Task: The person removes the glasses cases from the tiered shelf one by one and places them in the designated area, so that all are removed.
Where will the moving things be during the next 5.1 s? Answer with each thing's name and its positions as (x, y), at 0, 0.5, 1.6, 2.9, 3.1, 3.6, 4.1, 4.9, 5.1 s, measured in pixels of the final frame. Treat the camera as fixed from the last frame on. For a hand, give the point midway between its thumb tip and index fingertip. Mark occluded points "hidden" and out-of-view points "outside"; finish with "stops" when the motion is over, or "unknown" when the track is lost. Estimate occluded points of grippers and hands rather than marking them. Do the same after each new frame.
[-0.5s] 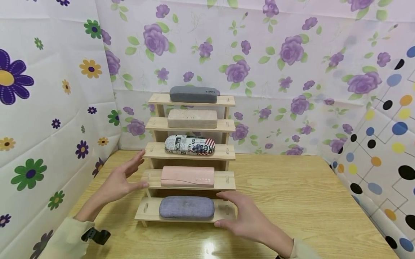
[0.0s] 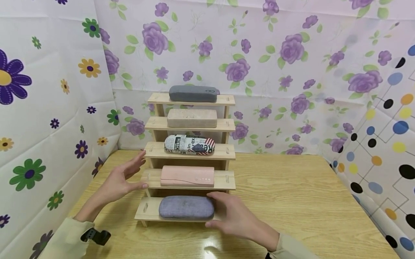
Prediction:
purple fabric glasses case: (187, 207) (186, 207) (188, 207) (190, 208) (190, 209) (192, 210) (197, 211) (228, 190) (237, 182)
right hand: (205, 207) (200, 206) (200, 206) (199, 206) (199, 207) (200, 206) (206, 207) (237, 186) (246, 179)

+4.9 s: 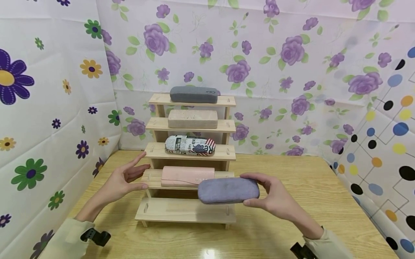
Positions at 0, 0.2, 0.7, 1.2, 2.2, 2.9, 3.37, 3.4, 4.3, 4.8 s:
purple fabric glasses case: (228, 191) (237, 183) (252, 174) (268, 168) (267, 168) (266, 169) (263, 168) (263, 168) (263, 165) (262, 163)
right hand: (238, 186) (247, 180) (261, 171) (275, 165) (271, 165) (270, 166) (268, 166) (268, 166) (269, 163) (268, 161)

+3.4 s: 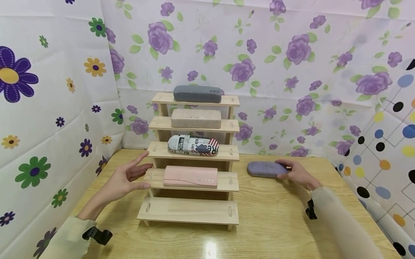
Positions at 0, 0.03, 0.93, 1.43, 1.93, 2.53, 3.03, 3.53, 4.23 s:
right hand: (272, 167) (272, 167) (273, 163) (272, 162) (278, 163) (280, 167) (270, 175) (264, 179) (258, 181)

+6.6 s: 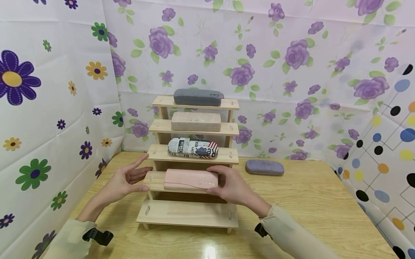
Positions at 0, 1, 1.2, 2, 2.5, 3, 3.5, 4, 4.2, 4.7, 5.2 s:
pink glasses case: (191, 180) (193, 181) (194, 181) (195, 181) (196, 183) (200, 184) (210, 184) (225, 183) (231, 183) (247, 182) (262, 181)
right hand: (204, 180) (205, 181) (205, 181) (205, 181) (207, 180) (210, 180) (221, 179) (236, 179) (243, 179) (259, 179) (273, 178)

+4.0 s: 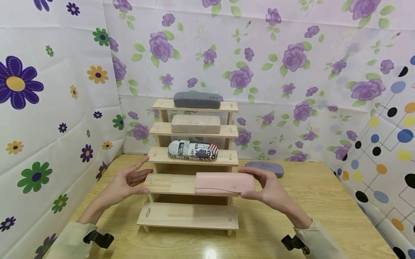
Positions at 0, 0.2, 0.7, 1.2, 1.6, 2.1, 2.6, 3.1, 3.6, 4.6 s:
pink glasses case: (224, 184) (231, 184) (247, 183) (262, 183) (275, 182) (279, 183) (274, 184) (272, 184) stops
right hand: (236, 180) (243, 180) (258, 180) (273, 179) (284, 179) (288, 180) (281, 181) (278, 181) stops

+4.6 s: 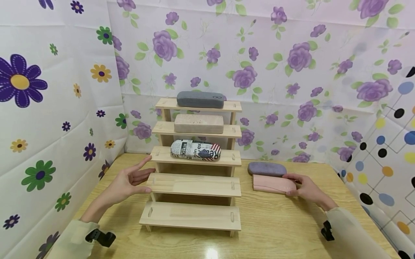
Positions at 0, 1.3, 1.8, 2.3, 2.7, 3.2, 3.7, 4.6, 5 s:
right hand: (279, 183) (282, 181) (282, 181) (285, 178) (279, 179) (270, 180) (256, 174) (220, 157) (212, 152)

